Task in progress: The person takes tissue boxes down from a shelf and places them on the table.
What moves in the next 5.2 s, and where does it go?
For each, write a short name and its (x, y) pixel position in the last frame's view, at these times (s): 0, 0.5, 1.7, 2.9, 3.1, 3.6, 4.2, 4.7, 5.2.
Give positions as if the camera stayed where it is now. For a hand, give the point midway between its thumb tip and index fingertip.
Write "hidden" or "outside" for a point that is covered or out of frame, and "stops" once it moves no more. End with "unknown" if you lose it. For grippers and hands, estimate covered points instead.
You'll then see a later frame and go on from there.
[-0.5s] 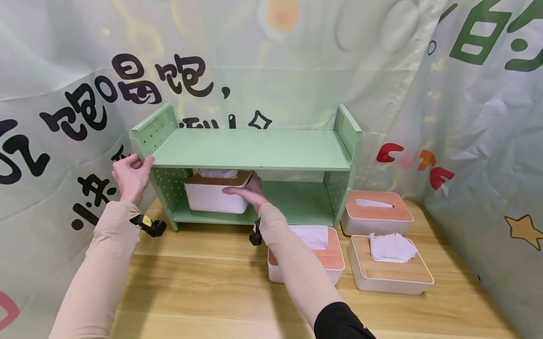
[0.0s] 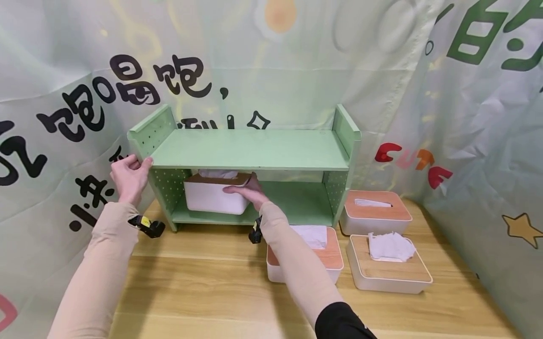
white tissue box with wooden lid: (217, 192) (215, 193) (215, 195) (213, 212) (212, 216) (210, 224) (211, 234) (211, 242) (211, 247)
right hand: (240, 180) (230, 184) (241, 181) (242, 199) (241, 203) (240, 213) (240, 223) (239, 232) (238, 238)

